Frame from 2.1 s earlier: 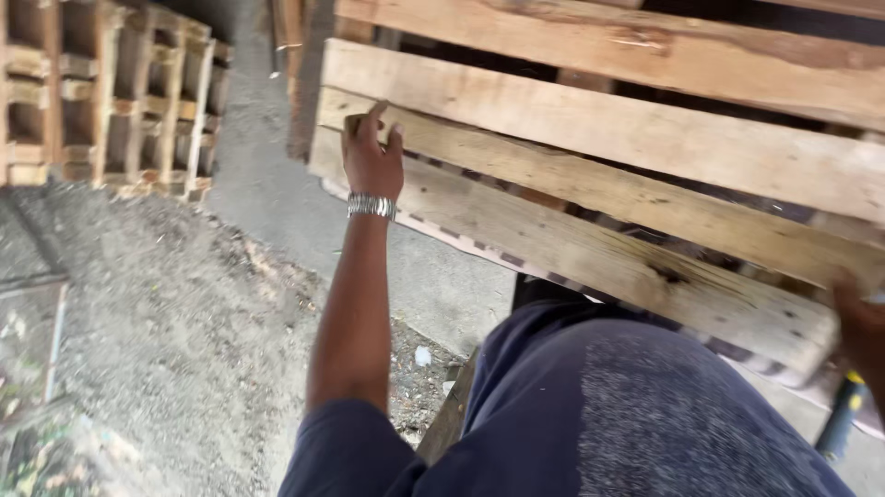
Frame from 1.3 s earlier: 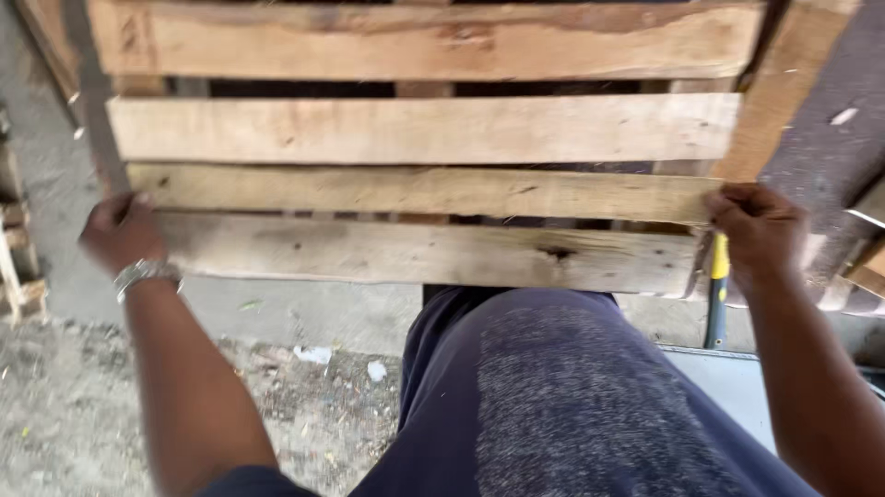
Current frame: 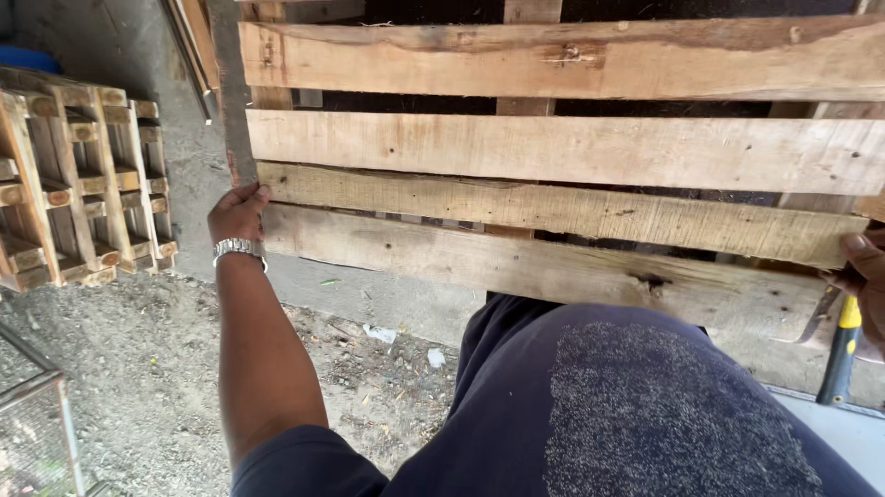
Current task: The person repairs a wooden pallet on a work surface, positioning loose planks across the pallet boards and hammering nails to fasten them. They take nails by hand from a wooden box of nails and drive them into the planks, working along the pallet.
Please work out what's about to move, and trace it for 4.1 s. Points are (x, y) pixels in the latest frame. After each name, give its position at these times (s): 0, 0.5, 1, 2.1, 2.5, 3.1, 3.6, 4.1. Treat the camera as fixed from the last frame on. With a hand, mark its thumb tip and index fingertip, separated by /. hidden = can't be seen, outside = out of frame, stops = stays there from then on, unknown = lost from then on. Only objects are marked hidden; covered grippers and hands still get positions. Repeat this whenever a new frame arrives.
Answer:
claw hammer with yellow and black handle: (848, 320) (848, 320) (848, 320) (848, 320) (832, 297) outside outside outside
steel nail: hidden hidden hidden hidden hidden (711, 121) outside outside
left hand: (266, 192)/(259, 190) (248, 160)/(243, 152) (265, 131)/(258, 126) (348, 50)/(349, 24) (651, 25)/(663, 15) (721, 99)/(723, 88) outside outside

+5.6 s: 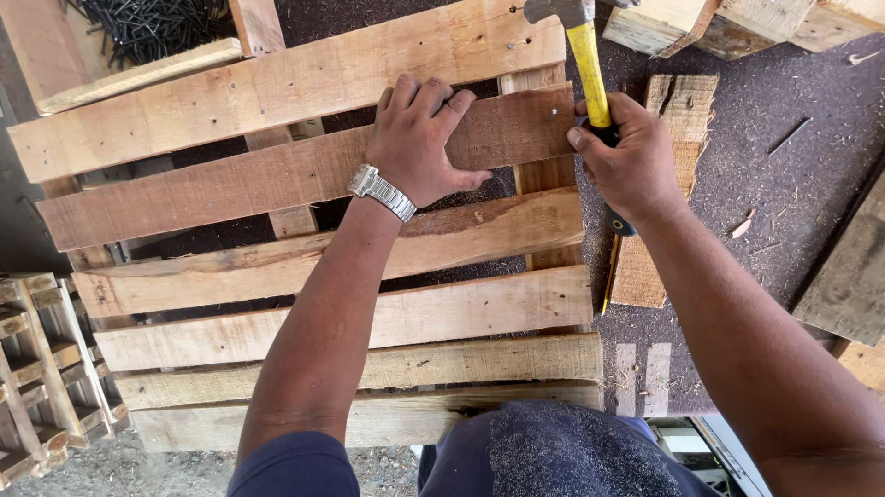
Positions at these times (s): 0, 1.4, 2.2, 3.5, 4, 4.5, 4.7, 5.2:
claw hammer with yellow and black handle: (595, 97) (841, 184) (855, 273) (590, 169) (589, 167) (588, 165) (589, 166) (607, 172)
orange plank with dark streak and knot: (339, 257) (339, 257) (339, 257) (319, 262) (323, 258) (327, 257) (323, 259) (313, 265)
steel nail: hidden hidden hidden hidden hidden (454, 240) (503, 235) (551, 207)
left hand: (485, 183)/(464, 96) (484, 182)/(462, 97) (484, 181)/(463, 97) (420, 282)/(405, 209) (419, 278)/(406, 205) (456, 247)/(470, 248) (501, 241)/(511, 231) (550, 213)/(550, 202)
right hand: (573, 134)/(579, 118) (737, 229)/(726, 204) (678, 199)/(672, 205) (559, 213)/(576, 200) (558, 210)/(575, 198) (557, 201)/(573, 189) (557, 202)/(573, 191) (589, 206)/(591, 199)

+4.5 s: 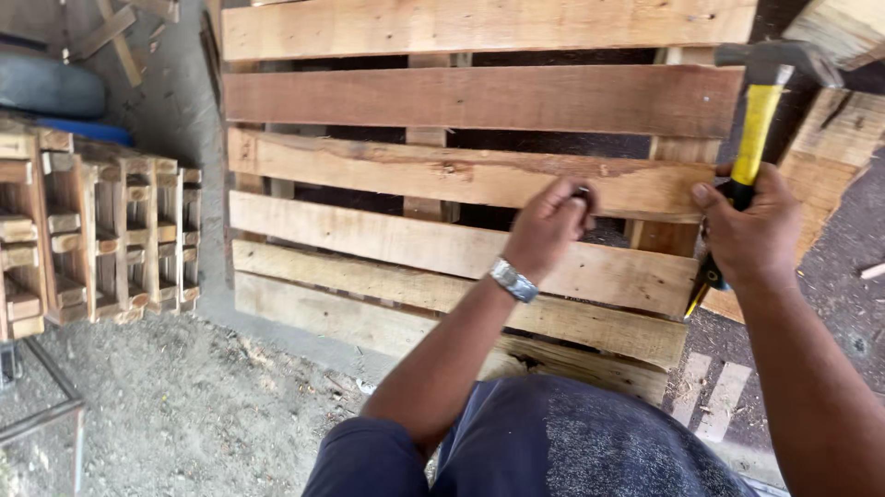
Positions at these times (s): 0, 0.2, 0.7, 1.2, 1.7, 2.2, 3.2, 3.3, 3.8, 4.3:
claw hammer with yellow and black handle: (750, 152) (751, 152) (770, 160) (845, 237) (839, 300) (810, 269) (756, 284) (745, 285) (749, 282) (753, 279)
steel nail: (582, 193) (638, 197) (700, 180) (700, 187) (694, 190) stops
left hand: (580, 201)/(595, 205) (634, 202)/(646, 196) (696, 186)/(700, 175) (688, 194)/(697, 188) (691, 195)/(691, 193) (625, 236)/(626, 153) (621, 229)/(638, 154) (622, 229)/(640, 152) (620, 229)/(641, 157) (617, 232)/(635, 158)
right hand: (697, 185)/(718, 178) (698, 186)/(717, 179) (736, 193)/(738, 189) (843, 285)/(838, 265) (797, 294)/(807, 281) (803, 310)/(800, 323) (753, 303)/(737, 315) (744, 304)/(728, 317) unknown

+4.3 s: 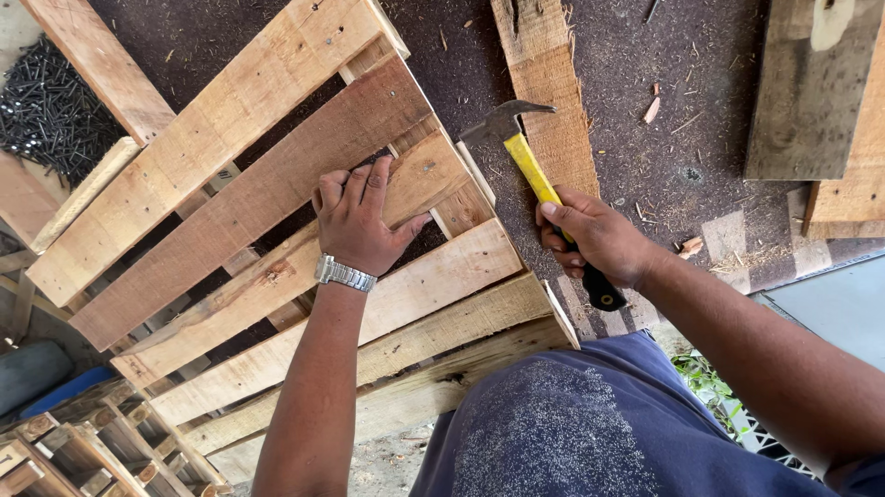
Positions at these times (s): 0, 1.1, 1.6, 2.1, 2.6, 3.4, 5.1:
claw hammer with yellow and black handle: (542, 189) (578, 154) (547, 180) (551, 157) (559, 169) (652, 152) hidden
orange plank with dark streak and knot: (297, 264) (294, 257) (287, 266) (277, 269) stops
left hand: (428, 219)/(386, 158) (435, 208)/(384, 141) (432, 217)/(386, 153) (434, 216)/(386, 153) (432, 214)/(387, 149) (429, 214)/(382, 146) (121, 322)/(110, 315)
right hand: (549, 204)/(546, 226) (585, 177)/(581, 191) (555, 202)/(555, 213) (568, 197)/(566, 199) (575, 215)/(577, 202) (585, 198)/(586, 209) (626, 230)/(635, 243)

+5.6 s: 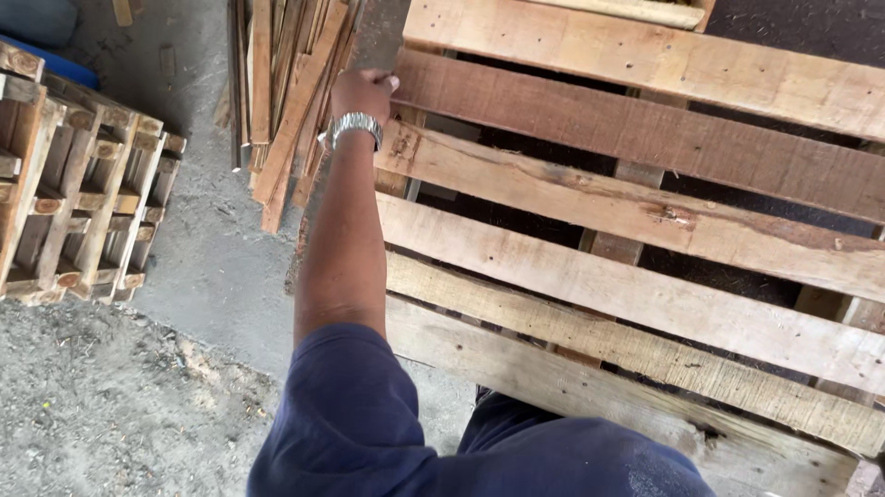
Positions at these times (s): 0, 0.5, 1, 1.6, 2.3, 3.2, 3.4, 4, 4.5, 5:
pale whitish plank: (602, 284) (602, 284) (619, 299) (661, 313) (677, 316) stops
steel nail: hidden hidden hidden hidden outside outside outside outside (875, 360) outside
left hand: (396, 78)/(388, 73) (395, 80)/(392, 75) (641, 323)/(657, 289) (738, 368)/(770, 302) outside/(769, 476) (869, 368)/(862, 362) (879, 358)/outside (876, 362)/(883, 356) (855, 355)/(856, 351) (791, 380)/(822, 316)

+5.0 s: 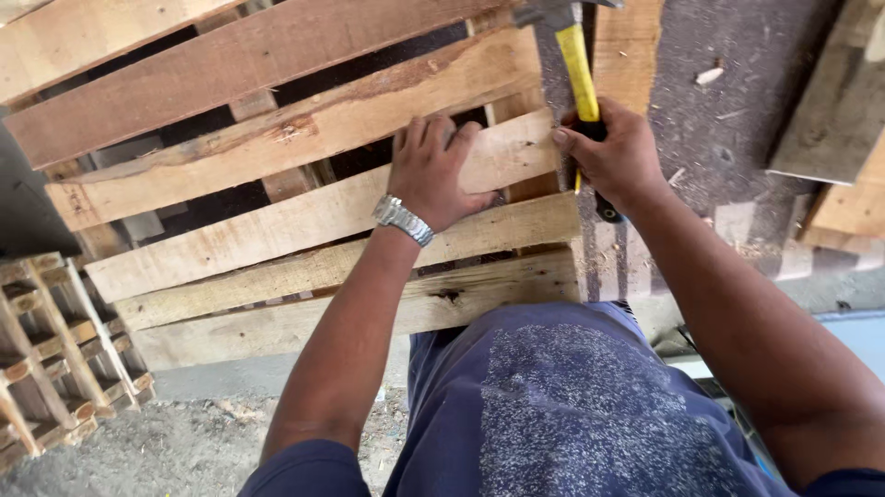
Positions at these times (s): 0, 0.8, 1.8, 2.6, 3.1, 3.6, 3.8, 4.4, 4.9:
claw hammer with yellow and black handle: (584, 94) (574, 96) (573, 97) (613, 195) (613, 192) (610, 196) (606, 200) (612, 196) (624, 191)
left hand: (492, 200)/(472, 129) (498, 201)/(479, 127) (494, 198)/(478, 126) (482, 202)/(477, 130) (479, 201)/(476, 131) (473, 201)/(469, 131) (475, 199)/(472, 130) stops
right hand: (557, 133)/(566, 126) (557, 135)/(560, 129) (557, 132)/(559, 130) (611, 219)/(609, 236) (612, 214)/(611, 235) (609, 220)/(604, 241) (606, 220)/(604, 241) (612, 221)/(610, 240) (622, 215)/(616, 234)

